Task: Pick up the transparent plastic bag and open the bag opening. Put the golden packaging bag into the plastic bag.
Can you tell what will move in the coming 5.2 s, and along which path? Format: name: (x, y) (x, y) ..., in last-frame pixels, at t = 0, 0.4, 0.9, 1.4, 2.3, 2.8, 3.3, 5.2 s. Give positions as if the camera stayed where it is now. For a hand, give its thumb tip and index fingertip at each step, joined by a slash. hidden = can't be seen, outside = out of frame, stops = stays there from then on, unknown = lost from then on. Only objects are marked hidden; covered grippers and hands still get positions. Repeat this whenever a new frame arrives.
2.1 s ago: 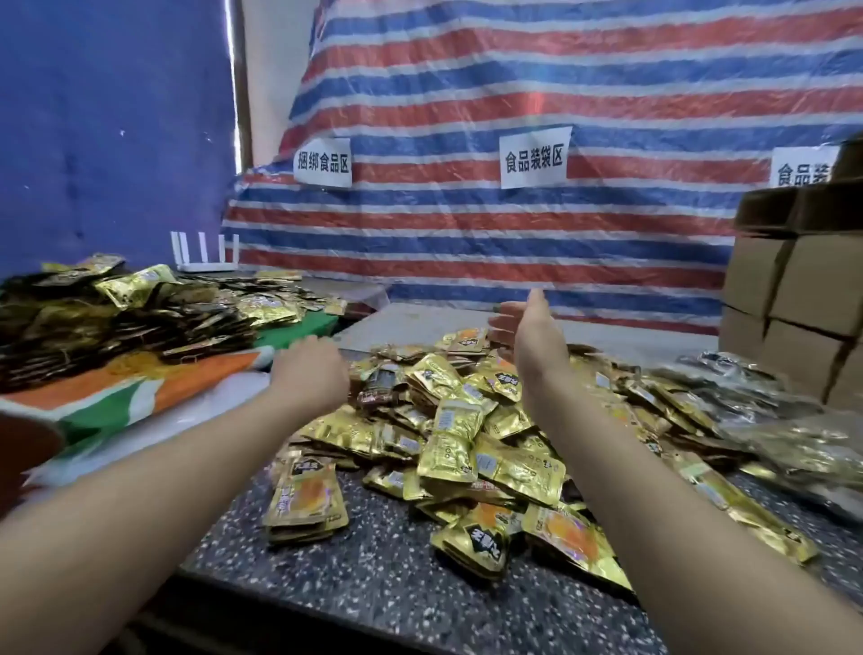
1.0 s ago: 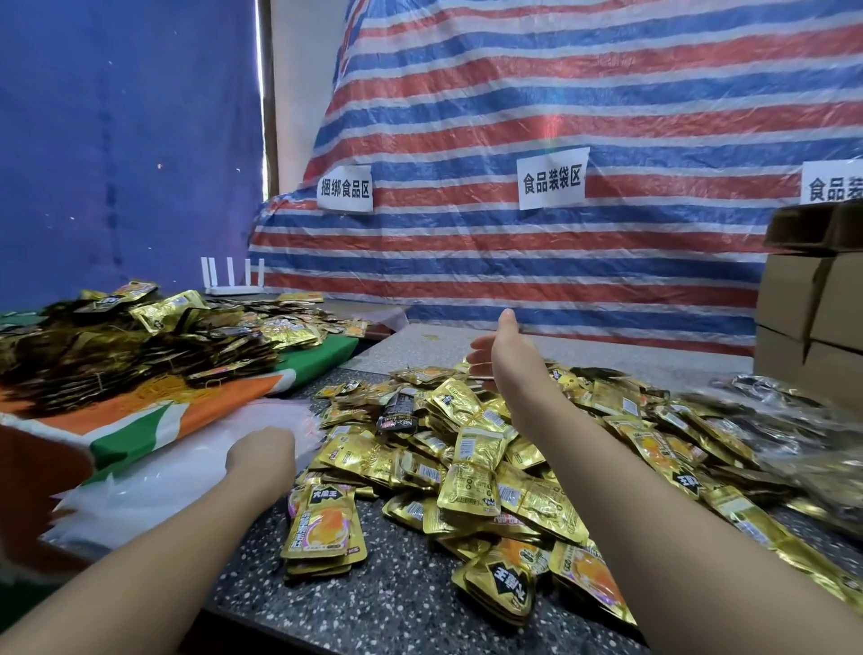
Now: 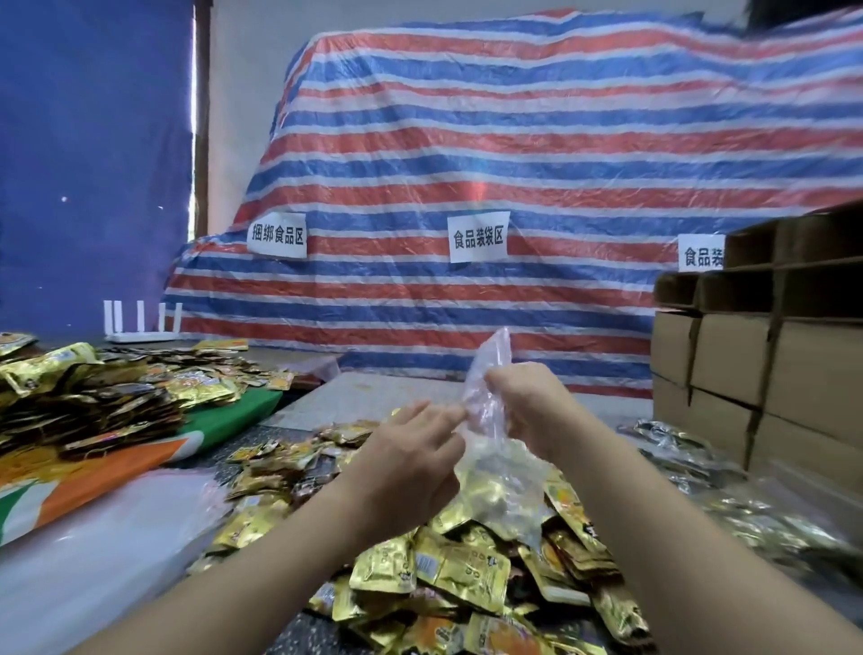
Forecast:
transparent zip plastic bag: (496, 452) (578, 380) (552, 468) (554, 483) (573, 492) (503, 485) (515, 484) (509, 523)
left hand: (448, 467)/(451, 453) (484, 389)/(487, 423) (478, 466)/(491, 486) (478, 474)/(485, 485) (480, 486)/(486, 510) (442, 457)/(447, 473) (445, 465)/(463, 475) (427, 441)/(426, 448)
right hand: (481, 378)/(480, 388) (529, 370)/(522, 397) (476, 485)/(468, 495) (483, 481)/(479, 487) (485, 482)/(483, 497) (528, 471)/(530, 493) (509, 461)/(516, 475) (493, 480)/(493, 489)

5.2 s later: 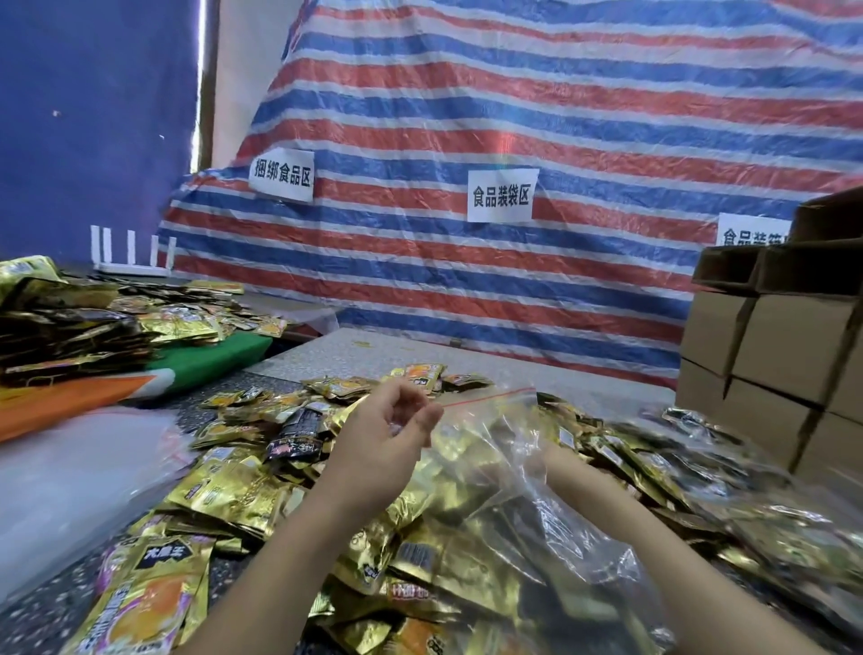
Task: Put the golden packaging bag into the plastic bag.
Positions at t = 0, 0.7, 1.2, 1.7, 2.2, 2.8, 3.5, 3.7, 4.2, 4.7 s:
transparent zip plastic bag: (539, 520) (541, 550) (545, 567) (510, 562) (517, 528) (493, 551) (495, 548) (493, 548) stops
golden snack packet bundle: hidden (551, 348) (540, 460) (516, 516) (521, 589) (510, 620) (507, 618) (508, 616) stops
black and gold snack packet bundle: hidden hidden hidden hidden hidden hidden (565, 424) (612, 373) (503, 397) (509, 440)
left hand: (435, 404)/(433, 412) (485, 463)/(476, 475) (487, 459)/(474, 473) (486, 456)/(478, 471) (480, 408)/(479, 418) (461, 455)/(456, 464) (468, 461)/(462, 473) (471, 462)/(464, 473) (464, 458)/(459, 471) (466, 453)/(465, 461)
right hand: (506, 458)/(503, 468) (571, 343)/(568, 311) (528, 449)/(488, 419) (519, 477)/(480, 435) (545, 422)/(515, 421) (530, 548)/(508, 500) (561, 446)/(552, 448) (633, 367)/(607, 379) (511, 372)/(493, 371) (501, 415)/(487, 416)

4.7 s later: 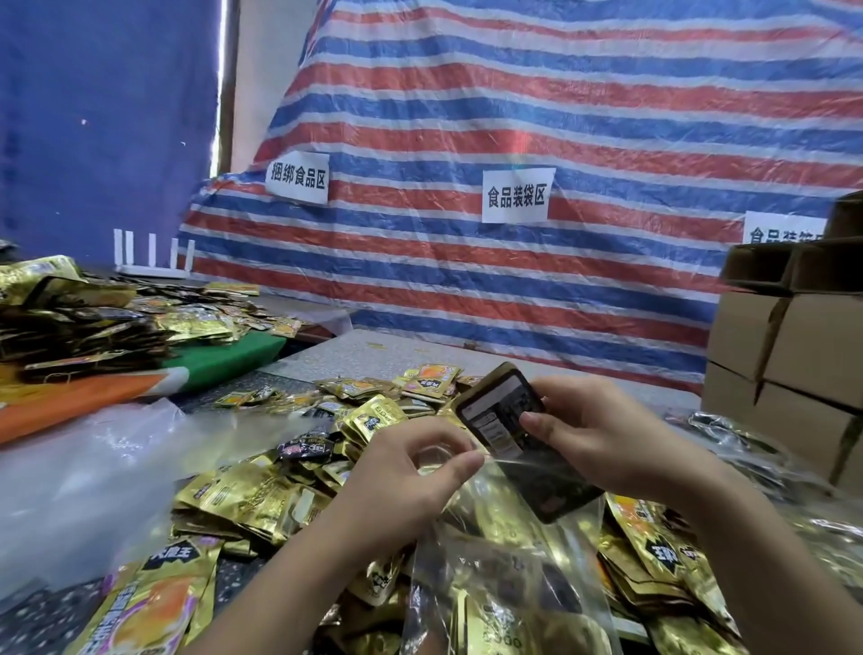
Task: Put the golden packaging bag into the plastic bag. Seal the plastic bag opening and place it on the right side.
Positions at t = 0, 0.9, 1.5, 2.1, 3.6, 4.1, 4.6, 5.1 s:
transparent zip plastic bag: (506, 560) (508, 566) (542, 514) (547, 506) (583, 491) (570, 496) (573, 498) (580, 501)
golden snack packet bundle: (526, 628) (526, 634) (541, 626) (548, 621) (477, 600) (491, 605) (525, 618) (511, 621)
black and gold snack packet bundle: (529, 443) (518, 515) (529, 532) (545, 542) (534, 544) (540, 536) (570, 555) (564, 553)
left hand: (482, 456)/(481, 465) (480, 447)/(479, 456) (528, 355)/(522, 360) (494, 381)/(511, 390) (540, 323)/(562, 342) (551, 293)/(559, 321) (551, 309)/(555, 332) (554, 311)/(560, 335)
right hand: (519, 417)/(505, 417) (481, 436)/(517, 468) (557, 376)/(557, 376) (562, 389)/(559, 341) (595, 224)/(584, 258) (550, 313)/(555, 327) (555, 328)/(557, 341) (555, 323)/(559, 340)

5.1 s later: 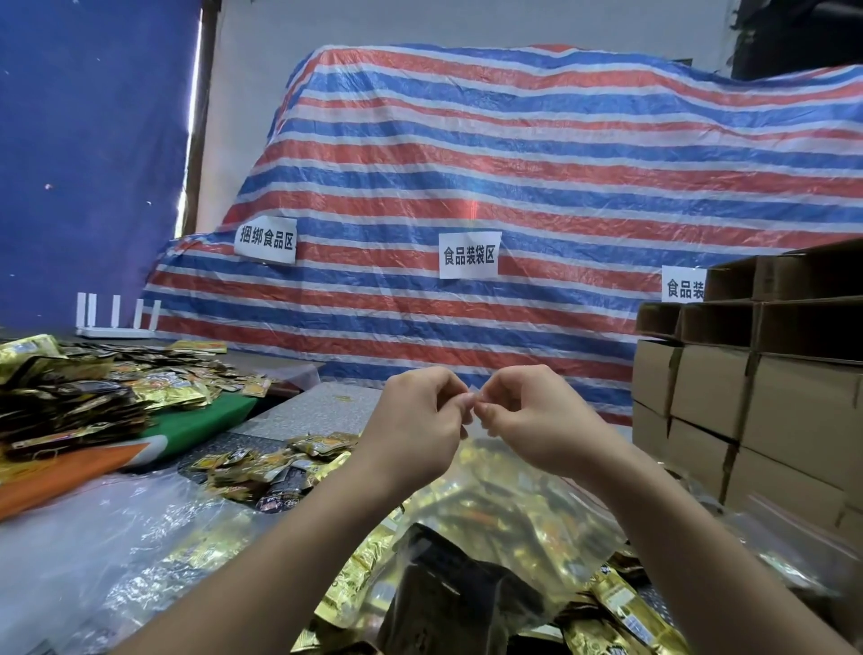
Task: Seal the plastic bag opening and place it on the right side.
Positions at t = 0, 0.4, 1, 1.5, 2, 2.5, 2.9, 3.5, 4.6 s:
transparent zip plastic bag: (485, 527) (486, 525) (489, 523) (478, 515) (475, 518) (472, 465) (470, 473) (464, 483) (465, 490)
golden snack packet bundle: (438, 616) (443, 614) (449, 608) (418, 601) (430, 607) (428, 561) (409, 570) (409, 582) (416, 580)
black and gold snack packet bundle: (475, 565) (475, 563) (476, 557) (451, 545) (458, 552) (466, 495) (452, 512) (457, 524) (451, 527)
left hand: (466, 391)/(470, 408) (471, 391)/(479, 408) (473, 390)/(479, 410) (457, 373)/(463, 397) (456, 385)/(466, 400) (459, 304)/(465, 329) (455, 317)/(457, 339) (456, 331)/(465, 357) (458, 344)/(468, 372)
right hand: (468, 399)/(471, 411) (467, 396)/(475, 410) (468, 395)/(478, 415) (474, 396)/(479, 414) (462, 384)/(462, 403) (485, 324)/(504, 356) (469, 331)/(495, 367) (458, 343)/(467, 362) (469, 368)/(469, 387)

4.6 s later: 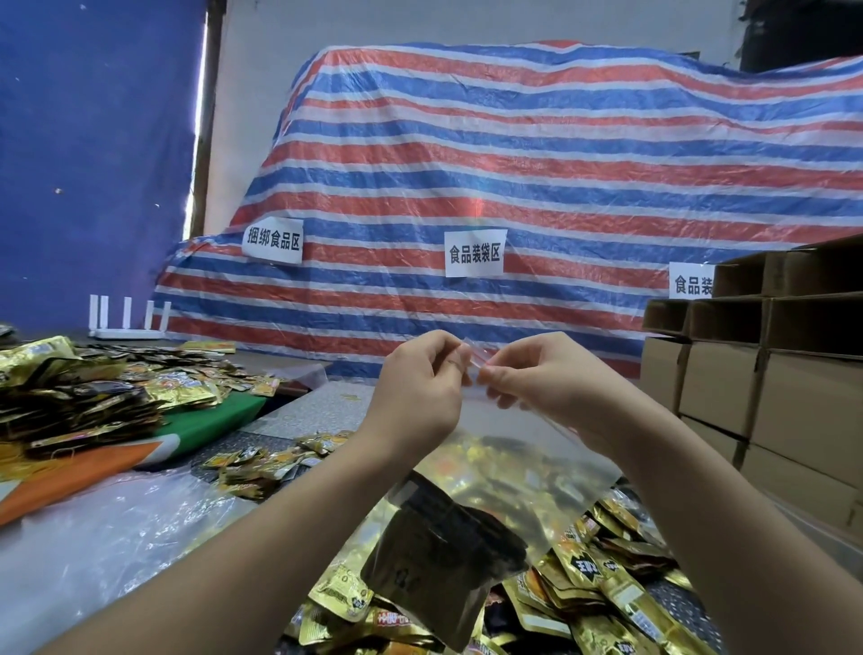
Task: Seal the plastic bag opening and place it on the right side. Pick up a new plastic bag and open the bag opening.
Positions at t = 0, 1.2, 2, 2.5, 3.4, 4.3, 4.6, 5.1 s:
transparent zip plastic bag: hidden hidden hidden hidden hidden (758, 495) (708, 534) (701, 541)
golden snack packet bundle: (425, 574) (426, 589) (456, 605) (393, 576) (396, 575) (724, 507) hidden hidden
black and gold snack packet bundle: (458, 523) (460, 532) (479, 545) (434, 521) (442, 532) (744, 486) hidden hidden
left hand: (464, 342)/(474, 370) (471, 359)/(479, 375) (463, 369)/(476, 384) (430, 340)/(438, 358) (469, 362)/(478, 374) (468, 451)/(475, 446) (477, 476)/(490, 476) (466, 476)/(478, 476)
right hand: (475, 366)/(476, 385) (474, 363)/(479, 384) (468, 375)/(472, 392) (503, 405)/(506, 425) (503, 457)/(505, 426) (743, 381)/(735, 400) (657, 530)/(659, 548) (623, 554)/(635, 525)

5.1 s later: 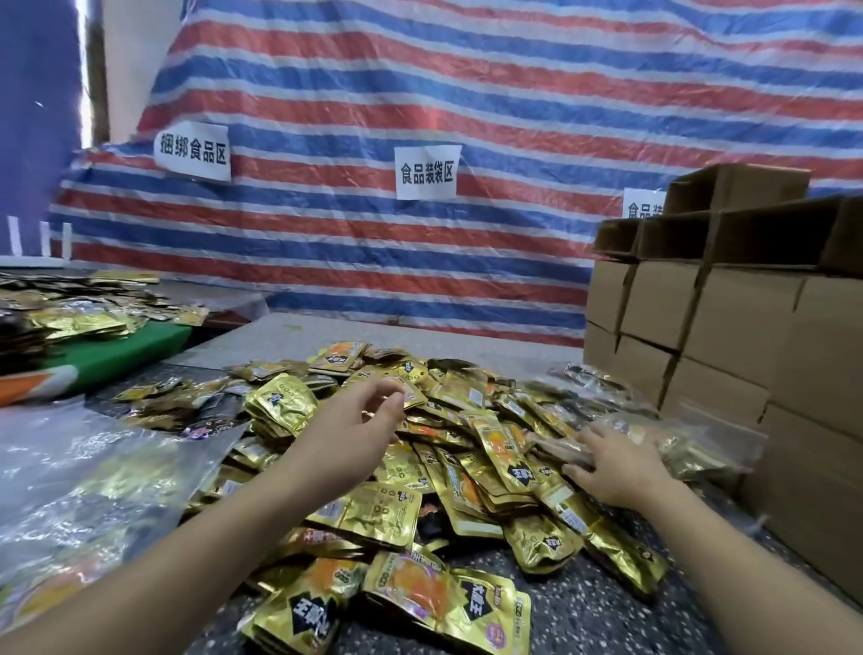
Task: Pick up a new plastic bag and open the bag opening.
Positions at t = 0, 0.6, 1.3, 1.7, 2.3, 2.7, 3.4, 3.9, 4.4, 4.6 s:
transparent zip plastic bag: (634, 439) (586, 465) stops
transparent zip plastic bag: (115, 500) (115, 500) (103, 497) (101, 491) (61, 497) (40, 521) (194, 434) (240, 459) (270, 484) (280, 491)
left hand: (398, 390)/(411, 390) (217, 373)/(220, 384) (88, 428)/(73, 420) (54, 464)/(26, 445) outside outside (209, 358)/(205, 381) (316, 407)/(333, 426) (364, 405)/(369, 433) (373, 414)/(382, 440)
right hand: (559, 460)/(571, 434) (500, 374)/(512, 357) (446, 381)/(456, 367) (434, 389)/(444, 373) (424, 399)/(430, 383) (418, 408)/(425, 390) (361, 397)/(367, 430) (342, 414)/(340, 442) (373, 413)/(378, 443) (375, 414)/(387, 444)

